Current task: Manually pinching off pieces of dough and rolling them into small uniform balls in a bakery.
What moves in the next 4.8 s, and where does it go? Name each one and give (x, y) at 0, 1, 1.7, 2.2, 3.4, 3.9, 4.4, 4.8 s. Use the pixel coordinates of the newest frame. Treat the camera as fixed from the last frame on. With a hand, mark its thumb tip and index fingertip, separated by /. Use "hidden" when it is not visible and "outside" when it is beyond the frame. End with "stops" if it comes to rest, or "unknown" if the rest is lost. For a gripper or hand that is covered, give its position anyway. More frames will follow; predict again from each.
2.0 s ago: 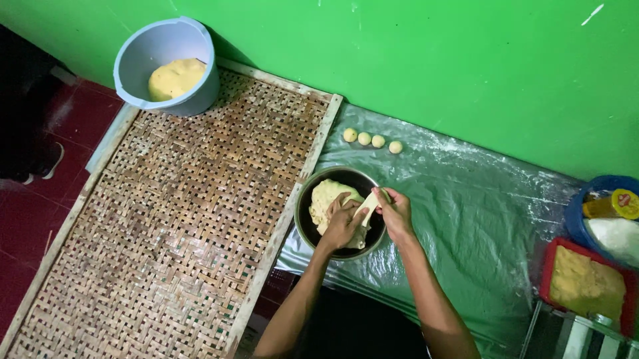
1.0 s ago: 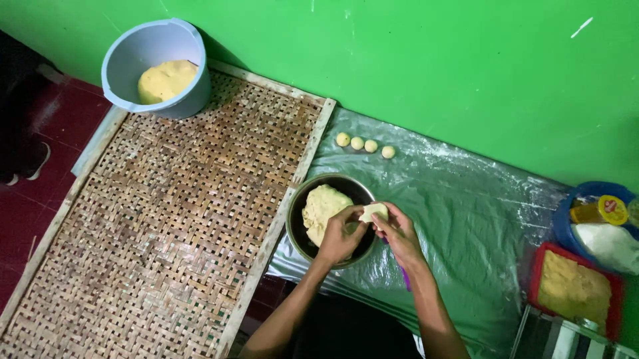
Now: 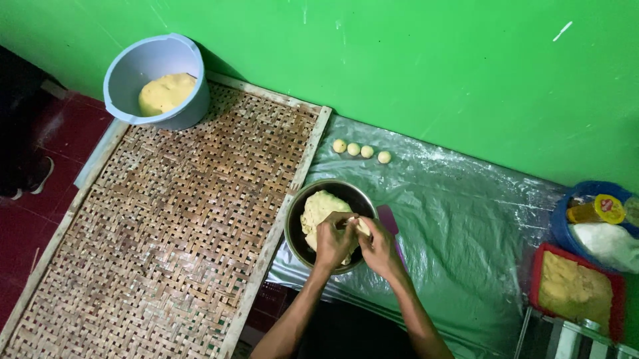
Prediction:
small dough piece: (361, 226) (373, 214) (341, 216) (351, 228) (356, 224) (373, 228) (388, 231) hidden
left hand: (356, 220)/(356, 216) (367, 222)/(367, 213) (355, 210)/(359, 209) (343, 202)/(350, 234) (337, 198)/(368, 213) (353, 207)/(378, 211) (373, 214)/(381, 205) (374, 213)/(371, 203)
right hand: (361, 232)/(358, 217) (370, 216)/(367, 204) (379, 235)/(377, 224) (371, 236)/(372, 224) (361, 225)/(364, 212) (385, 210)/(374, 200) (396, 210)/(383, 234) (374, 218)/(356, 200)

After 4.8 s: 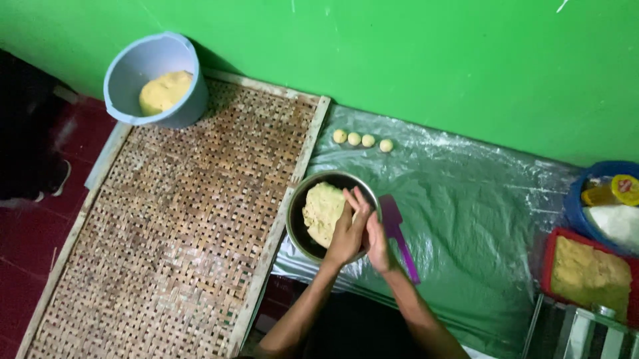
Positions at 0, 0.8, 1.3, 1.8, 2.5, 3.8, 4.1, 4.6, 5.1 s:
small dough piece: hidden hidden hidden (323, 219) (333, 235) (334, 230) (331, 230) (328, 234) hidden
left hand: (368, 206)/(367, 195) (338, 199)/(340, 225) (356, 246)/(354, 229) (319, 204)/(342, 203) (351, 238)/(353, 233) (353, 234)/(354, 230) (352, 235)/(352, 230) (327, 210)/(350, 212) (328, 214)/(332, 232)
right hand: (368, 212)/(350, 193) (350, 234)/(352, 227) (357, 227)/(356, 224) (357, 230)/(359, 227) (351, 237)/(351, 231) (360, 247)/(361, 243) (367, 248)/(367, 242) (339, 241)/(335, 229) (340, 247)/(338, 242)

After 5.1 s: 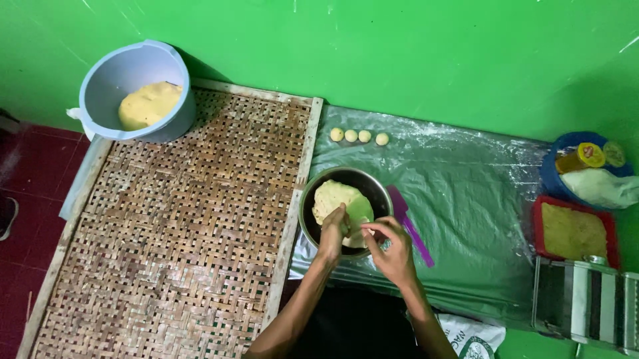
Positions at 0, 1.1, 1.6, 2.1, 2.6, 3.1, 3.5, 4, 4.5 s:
small dough piece: hidden (344, 220) (367, 224) (373, 234) (359, 231) (345, 228) (339, 225) hidden hidden
left hand: (341, 204)/(348, 222) (353, 214)/(355, 207) (339, 203)/(356, 195) (345, 210)/(358, 200) (367, 215)/(365, 200) (337, 201)/(347, 222) (330, 196)/(343, 220) (357, 225)/(366, 213) (372, 234)/(369, 212)
right hand: (365, 232)/(363, 227) (354, 238)/(359, 216) (377, 207)/(366, 203) (375, 212)/(370, 242) (374, 219)/(361, 216) (408, 214)/(390, 204) (364, 225)/(364, 215) (371, 228)/(373, 225) (384, 227)/(380, 224)

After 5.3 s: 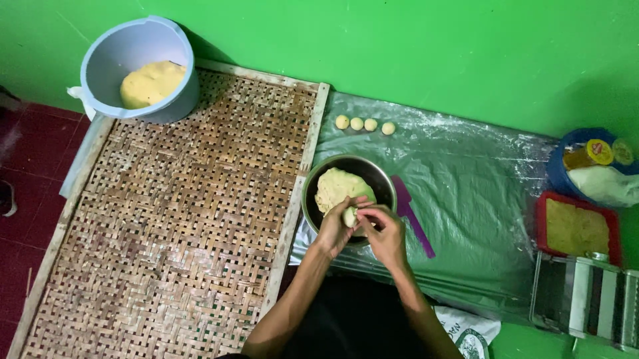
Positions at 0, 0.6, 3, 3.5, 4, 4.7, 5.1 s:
small dough piece: (350, 216) hidden (369, 210) (367, 232) (366, 223) (365, 209) hidden
left hand: (349, 197)/(366, 196) (327, 189)/(333, 212) unknown
right hand: (361, 217)/(359, 212) (350, 232)/(345, 224) (361, 212)/(365, 238) (351, 224)/(344, 223) (363, 201)/(365, 226) (380, 207)/(384, 181) (393, 197)/(384, 186)

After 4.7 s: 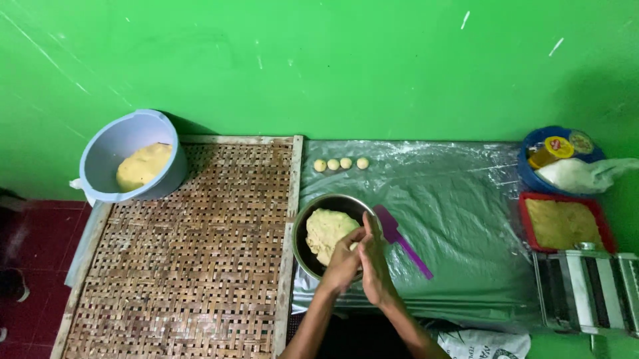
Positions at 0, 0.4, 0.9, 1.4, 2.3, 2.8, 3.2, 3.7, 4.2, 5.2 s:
small dough piece: (354, 246) hidden hidden hidden hidden hidden (388, 259) (378, 259) (384, 259) (402, 240)
left hand: (369, 238)/(373, 229) (337, 206)/(349, 241) (346, 227)/(367, 215) (348, 238)/(351, 212) (353, 248)/(350, 206) (366, 255)/(364, 206) (388, 279)/(369, 217) (364, 267)/(357, 217) (374, 266)/(367, 215) (384, 226)/(383, 186)
right hand: (366, 244)/(367, 216) (377, 230)/(368, 220) (347, 246)/(343, 219) (368, 250)/(363, 218) (381, 237)/(364, 215) (388, 235)/(368, 213) (407, 220)/(384, 189) (408, 220)/(387, 179) (402, 221)/(378, 190) (406, 205)/(388, 180)

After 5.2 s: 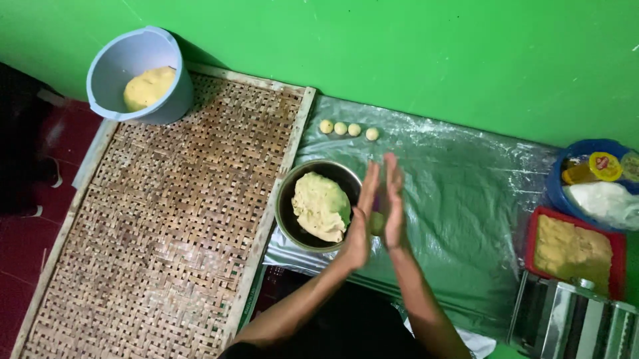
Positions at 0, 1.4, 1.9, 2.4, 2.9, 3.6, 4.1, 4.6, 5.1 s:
small dough piece: (376, 223) (356, 207) (341, 202) (366, 170) (328, 143) stops
round metal bowl: (321, 205) (321, 205) (321, 205) (321, 205) (321, 205) (321, 205) (324, 205) (327, 214) (321, 220)
large pale dough lump: (321, 206) (321, 206) (321, 206) (321, 206) (321, 206) (321, 203) (325, 208) (327, 216) (321, 221)
left hand: (356, 204)/(375, 162) (333, 186)/(343, 179) (333, 180)/(366, 187) (329, 186)/(344, 185) (352, 215)/(347, 207) (355, 216)/(351, 205) (300, 216)/(284, 209) (289, 228)/(283, 225) (285, 231)/(279, 212)
right hand: (394, 189)/(388, 157) (361, 180)/(355, 158) (336, 221)/(332, 198) (371, 176)/(372, 165) (331, 153)/(329, 137) (350, 152)/(349, 140) (371, 204)/(378, 193) (371, 217)/(372, 211) (341, 229)/(347, 209)

